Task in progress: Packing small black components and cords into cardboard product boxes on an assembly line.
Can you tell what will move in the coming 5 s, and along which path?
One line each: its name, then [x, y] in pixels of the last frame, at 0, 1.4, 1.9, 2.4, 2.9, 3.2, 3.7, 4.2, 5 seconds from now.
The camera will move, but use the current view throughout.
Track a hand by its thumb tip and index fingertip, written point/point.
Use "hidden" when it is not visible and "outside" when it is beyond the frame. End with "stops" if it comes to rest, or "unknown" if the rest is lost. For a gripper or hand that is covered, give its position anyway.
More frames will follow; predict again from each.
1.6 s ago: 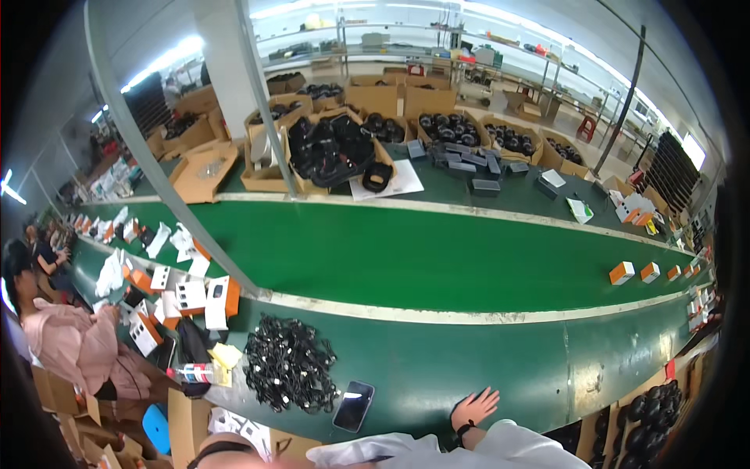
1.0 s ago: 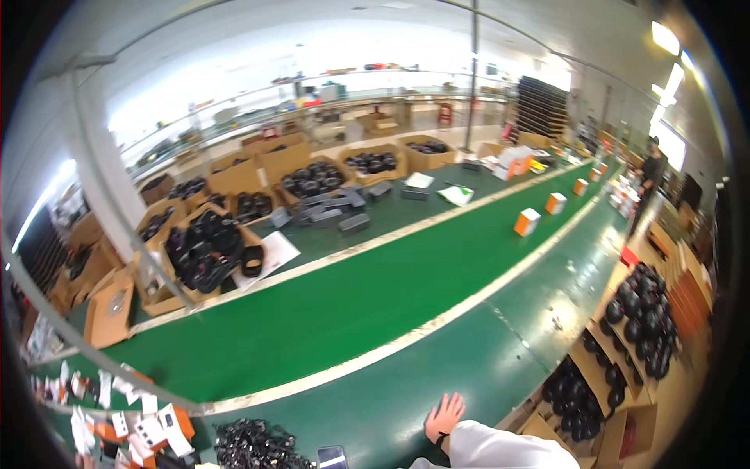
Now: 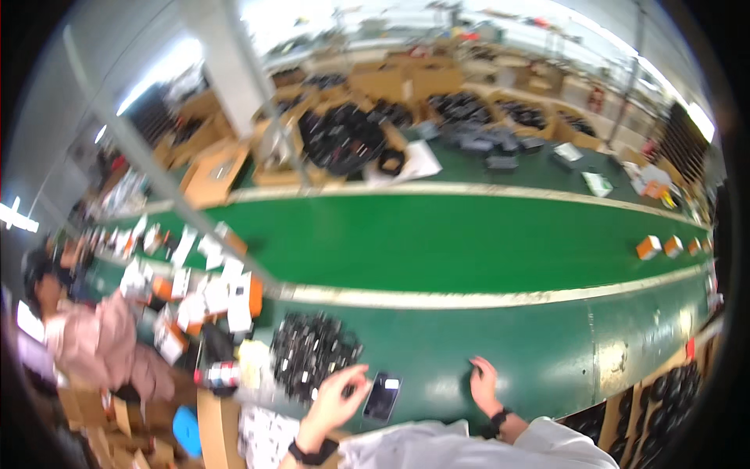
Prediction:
white and orange product box: [223, 246] [223, 246] [223, 246] [243, 244] [276, 240] [374, 282] [413, 337] stops
small white leaflet: [221, 261] [221, 261] [221, 261] [221, 261] [221, 261] [221, 261] [221, 261] [250, 245] [254, 254]
bundled black USB cord: [476, 367] [340, 299] [282, 234] [263, 236] [297, 223] [399, 261] hidden hidden hidden
left hand: [367, 387]/[366, 370] [323, 424]/[324, 420] outside outside outside/[323, 466] [256, 328]/[255, 327] [254, 280]/[235, 272] [272, 277]/[259, 251] [273, 274]/[262, 273]
right hand: [476, 370]/[476, 364] [345, 292]/[339, 292] [286, 228]/[281, 235] [254, 244]/[270, 239] [297, 227]/[301, 227] [394, 270]/[394, 270] [441, 329]/[447, 326] [445, 323]/[449, 321] [426, 309]/[427, 306]

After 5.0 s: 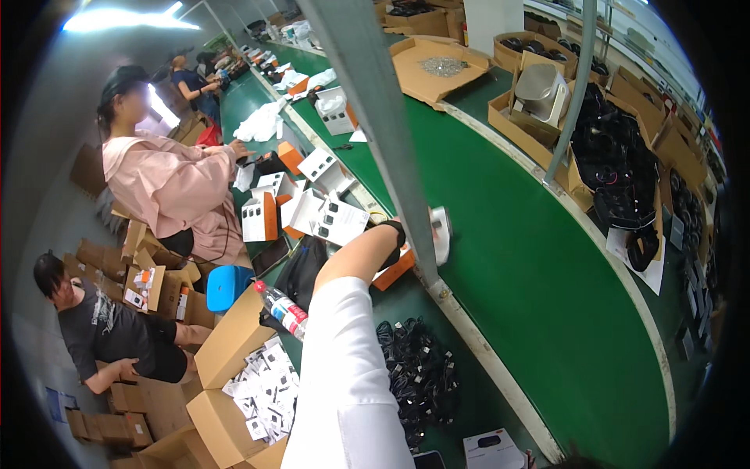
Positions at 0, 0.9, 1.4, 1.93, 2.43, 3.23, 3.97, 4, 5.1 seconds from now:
white and orange product box: [495, 451] [497, 444] outside [485, 467] [485, 458] [483, 464] [484, 456] [484, 456] [480, 468]
small white leaflet: [439, 233] [258, 434] hidden hidden hidden hidden hidden hidden hidden
bundled black USB cord: hidden hidden outside [498, 466] [507, 455] [501, 458] [479, 447] [478, 446] [482, 457]
left hand: [434, 238]/[422, 223] [259, 404]/[249, 398] outside/[455, 466] [476, 466]/[477, 464] outside/[500, 448] [485, 459]/[483, 458] [474, 466]/[480, 461] [474, 465]/[480, 460] [458, 466]/[466, 457]
right hand: [526, 419]/[528, 414] [515, 449]/[514, 446] outside outside/[496, 461] [504, 460]/[500, 456] [503, 464]/[507, 457] [486, 459]/[487, 448] [487, 459]/[487, 448] [489, 463]/[521, 451]

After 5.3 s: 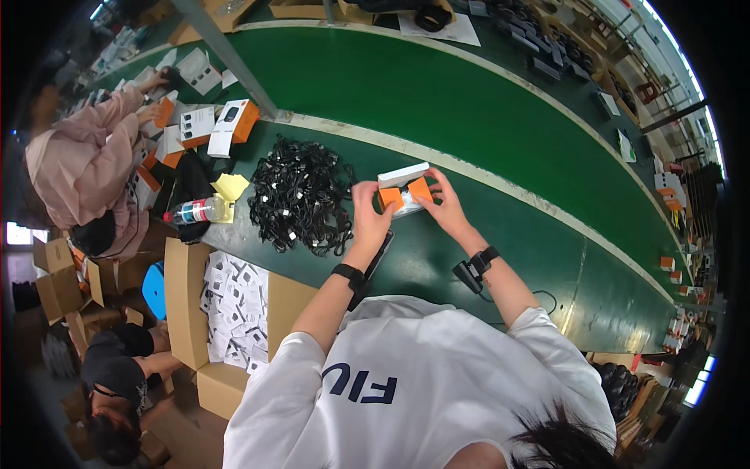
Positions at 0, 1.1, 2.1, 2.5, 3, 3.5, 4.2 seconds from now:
white and orange product box: [404, 191] [406, 196] [500, 113] [526, 112] stops
small white leaflet: [230, 79] [230, 79] [230, 79] [230, 79] [230, 79] outside [313, 32]
bundled black USB cord: hidden hidden hidden [320, 156] [287, 113] [265, 85] [312, 74]
left hand: [391, 202]/[386, 187] [399, 223]/[405, 202] [329, 263]/[323, 251] [321, 154]/[317, 141] [257, 109]/[246, 110] [274, 84]/[257, 93] [313, 85]/[307, 81]
right hand: [419, 200]/[429, 166] [427, 212]/[418, 197] [513, 127]/[515, 102] [501, 134]/[500, 112] [394, 148]/[388, 136] [413, 150]/[409, 135] [419, 167]/[417, 152]

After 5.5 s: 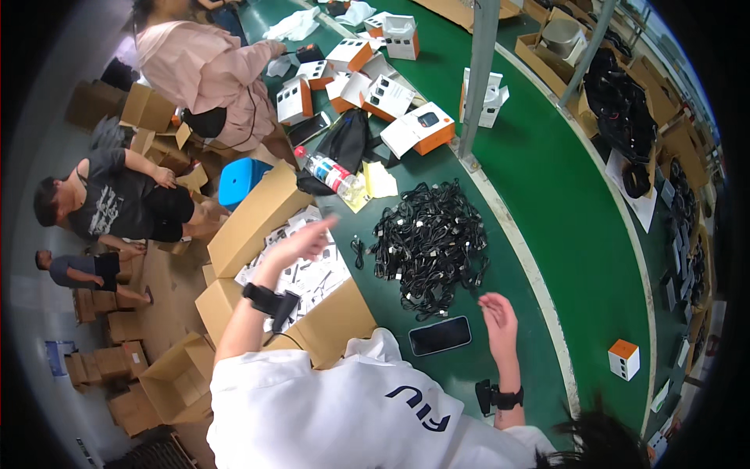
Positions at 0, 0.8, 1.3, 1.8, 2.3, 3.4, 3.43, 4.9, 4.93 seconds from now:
white and orange product box: [483, 97] [483, 107] [521, 161] [518, 370] [509, 381] [521, 372] stops
bundled black USB cord: hidden [544, 334] [542, 334] [510, 366] [506, 338] [507, 332] [507, 333] hidden hidden
left hand: [334, 227]/[324, 237] [482, 131]/[478, 117] [511, 181]/[513, 179] [487, 348]/[490, 344] [491, 339]/[499, 330] [487, 338]/[501, 333] [486, 339]/[500, 334] [479, 343]/[499, 335] [479, 342]/[499, 335]
right hand: [483, 309]/[485, 294] [550, 326]/[548, 321] [535, 333]/[536, 328] [503, 367]/[512, 360] [502, 346]/[509, 342] [500, 347]/[508, 331] [502, 348]/[511, 333] [495, 358]/[505, 345] [495, 357]/[504, 345]

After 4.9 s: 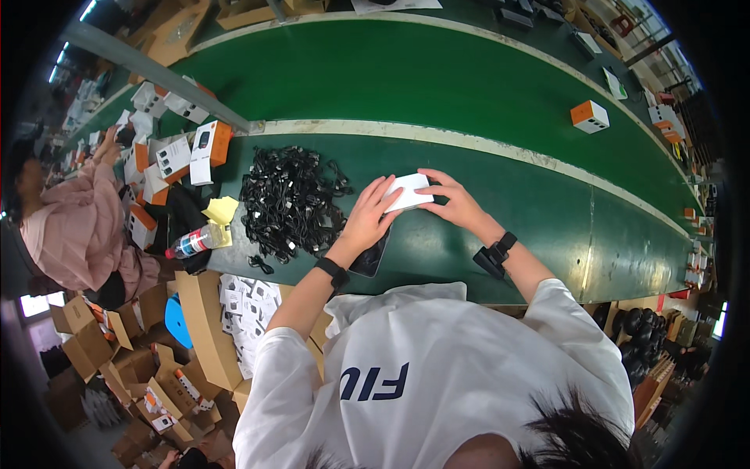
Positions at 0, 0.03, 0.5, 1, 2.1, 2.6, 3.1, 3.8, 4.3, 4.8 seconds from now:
white and orange product box: [407, 192] [407, 191] [406, 195] [485, 77] [564, 104] stops
white and orange product box: [187, 101] [187, 101] [187, 101] [187, 101] [187, 101] [187, 101] [231, 90] [437, 209] [438, 230] [435, 212]
bundled black USB cord: hidden hidden hidden hidden hidden [171, 114] [205, 209] [322, 218] [430, 228] [432, 192]
left hand: [397, 213]/[401, 190] [397, 213]/[402, 190] [403, 221]/[407, 196] [333, 226]/[326, 210] [219, 131]/[220, 128] [174, 115]/[177, 119] [222, 209]/[219, 221] [411, 218]/[409, 203] [416, 240]/[413, 231] [413, 203]/[413, 202]
right hand: [425, 208]/[417, 191] [425, 207]/[417, 191] [418, 215]/[415, 186] [496, 90]/[502, 63] [502, 128]/[496, 106] [288, 92]/[292, 79] [254, 81]/[258, 81] [461, 215]/[461, 207] [447, 236]/[456, 215] [436, 213]/[434, 199]

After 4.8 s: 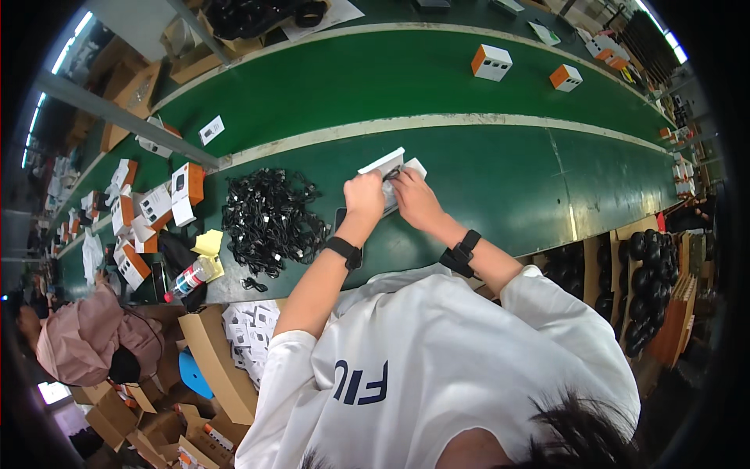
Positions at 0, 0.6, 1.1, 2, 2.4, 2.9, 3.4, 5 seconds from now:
white and orange product box: [391, 181] [388, 172] [387, 176] [384, 167] [384, 166] [387, 173] [400, 183] [406, 59]
left hand: [376, 188]/[376, 187] [389, 189]/[387, 186] [387, 198]/[378, 184] [393, 189]/[388, 183] [390, 190]/[385, 184] [377, 201]/[357, 183] [398, 214]/[390, 191] [268, 137]/[258, 132]
right hand: [400, 192]/[395, 179] [403, 184]/[397, 169] [403, 173]/[400, 171] [403, 182]/[395, 178] [407, 177]/[398, 169] [398, 185]/[395, 167] [415, 200]/[400, 179] [439, 88]/[439, 64]

